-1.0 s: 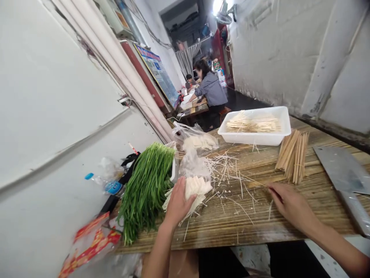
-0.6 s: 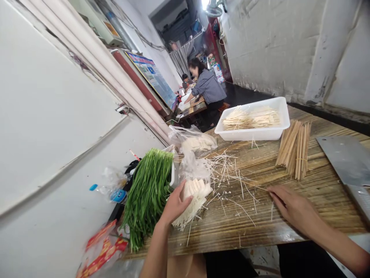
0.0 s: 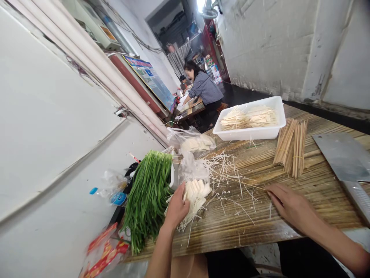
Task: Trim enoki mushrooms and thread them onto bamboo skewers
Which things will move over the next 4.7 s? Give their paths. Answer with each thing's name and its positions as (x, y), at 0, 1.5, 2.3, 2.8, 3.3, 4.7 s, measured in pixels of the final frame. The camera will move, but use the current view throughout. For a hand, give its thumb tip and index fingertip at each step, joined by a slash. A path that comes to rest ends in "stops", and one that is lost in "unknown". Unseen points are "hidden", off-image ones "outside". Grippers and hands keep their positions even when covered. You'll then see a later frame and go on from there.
bunch of enoki mushrooms: (193, 199) (188, 206) (217, 209) stops
single bamboo skewer: (262, 188) (246, 182) (255, 188) stops
left hand: (185, 201)/(185, 182) (177, 189)/(185, 181) (212, 190)/(215, 185) (212, 190)/(216, 186) (212, 190)/(217, 185) (217, 191)/(217, 187)
right hand: (270, 194)/(265, 192) (250, 184)/(243, 183) (268, 191)/(252, 187) (267, 191)/(251, 188) (267, 191)/(252, 189) (274, 191)/(253, 188)

